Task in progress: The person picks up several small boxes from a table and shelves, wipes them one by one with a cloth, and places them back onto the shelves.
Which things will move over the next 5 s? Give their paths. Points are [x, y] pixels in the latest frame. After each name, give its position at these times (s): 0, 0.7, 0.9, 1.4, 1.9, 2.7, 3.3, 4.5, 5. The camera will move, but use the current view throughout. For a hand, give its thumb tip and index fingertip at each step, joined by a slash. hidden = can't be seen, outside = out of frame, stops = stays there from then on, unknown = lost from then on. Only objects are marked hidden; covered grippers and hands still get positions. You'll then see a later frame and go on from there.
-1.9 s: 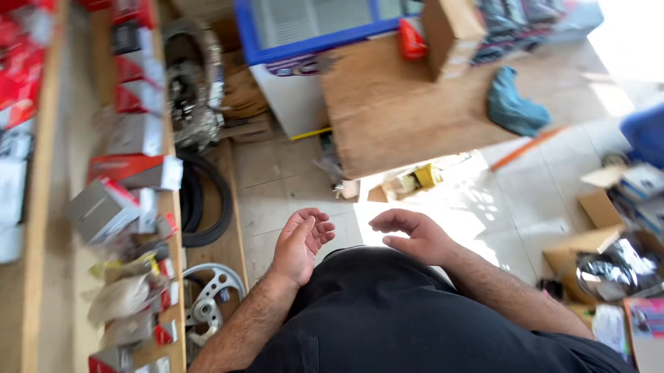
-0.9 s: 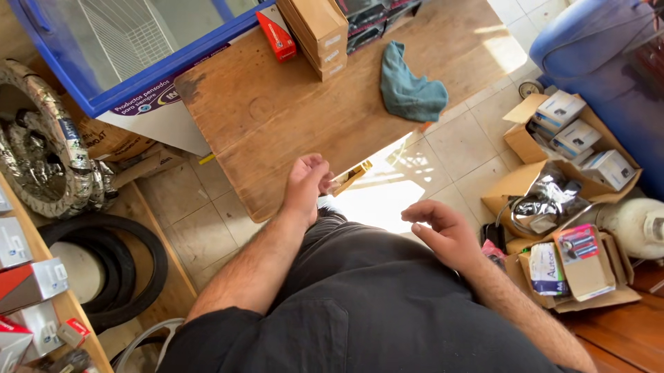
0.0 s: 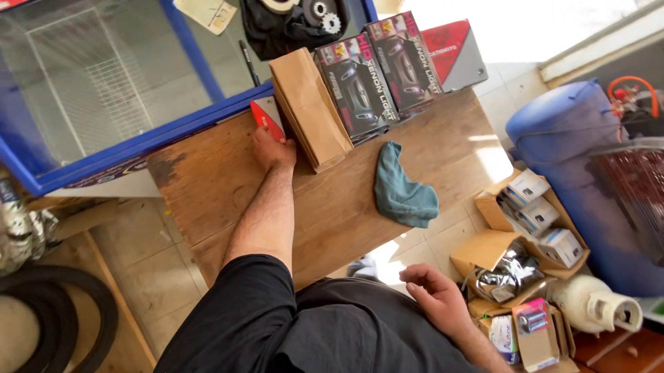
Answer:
small red and grey Catimoto box: [269, 119] [302, 227] [333, 236] [433, 307] outside outside outside outside outside
teal cloth: [403, 192] [399, 188] [401, 190] [466, 229] outside outside outside outside outside
left hand: [291, 143]/[270, 132] [291, 247]/[266, 243] [318, 255]/[290, 248] [396, 329]/[354, 281] [279, 364]/[272, 331] outside outside/[383, 341] outside outside
right hand: [408, 284]/[404, 274] [397, 211]/[378, 187] [398, 197]/[387, 175] [469, 241]/[471, 210] outside outside outside outside outside/[575, 369]

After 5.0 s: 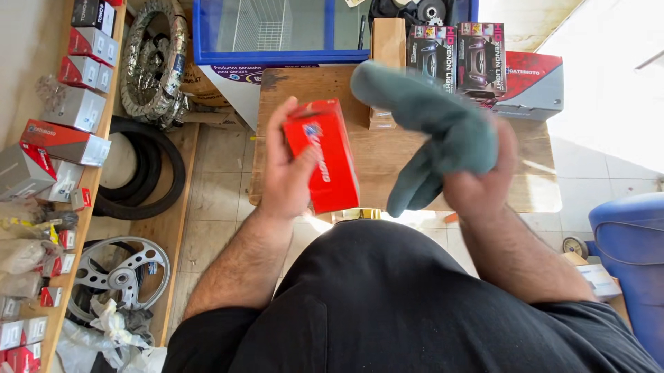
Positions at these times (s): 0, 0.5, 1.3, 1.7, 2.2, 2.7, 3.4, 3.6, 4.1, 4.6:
small red and grey Catimoto box: [323, 156] [329, 148] [342, 148] [355, 137] [379, 114] [352, 153] [229, 257] [149, 320] outside outside
teal cloth: [441, 132] [374, 183] [381, 170] [396, 156] [401, 168] [419, 181] [423, 166] stops
left hand: [318, 150]/[297, 105] [298, 134]/[329, 124] [331, 156]/[347, 137] [347, 151]/[355, 135] [351, 117]/[371, 103] [313, 169]/[335, 138] [226, 284]/[191, 247] [197, 363]/[109, 311] outside outside
right hand: [431, 158]/[458, 125] [355, 229]/[355, 180] [367, 207]/[378, 152] [384, 200]/[397, 131] [402, 193]/[387, 174] [417, 182]/[419, 163] [272, 267]/[255, 220] [218, 283]/[186, 273] [113, 328]/[86, 333] [48, 240]/[37, 245]

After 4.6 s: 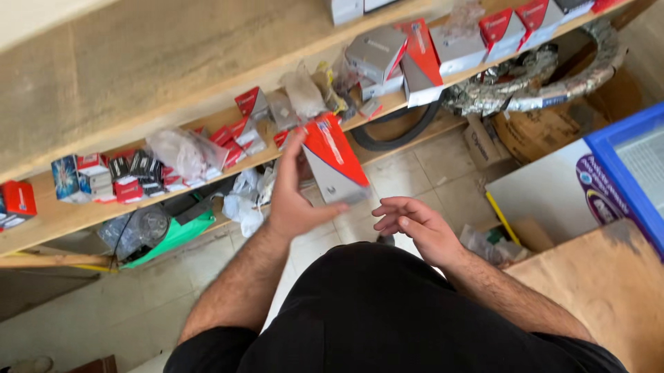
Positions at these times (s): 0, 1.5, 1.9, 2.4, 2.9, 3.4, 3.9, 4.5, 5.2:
small red and grey Catimoto box: [333, 160] outside outside hidden hidden hidden hidden hidden hidden
left hand: [353, 215]/[308, 134] outside [333, 91]/[358, 92] [388, 201]/[400, 191] outside outside outside outside/[655, 367] outside
right hand: [402, 220]/[383, 200] [370, 136]/[366, 124] [356, 169]/[359, 159] [406, 282]/[412, 271] outside outside outside outside outside

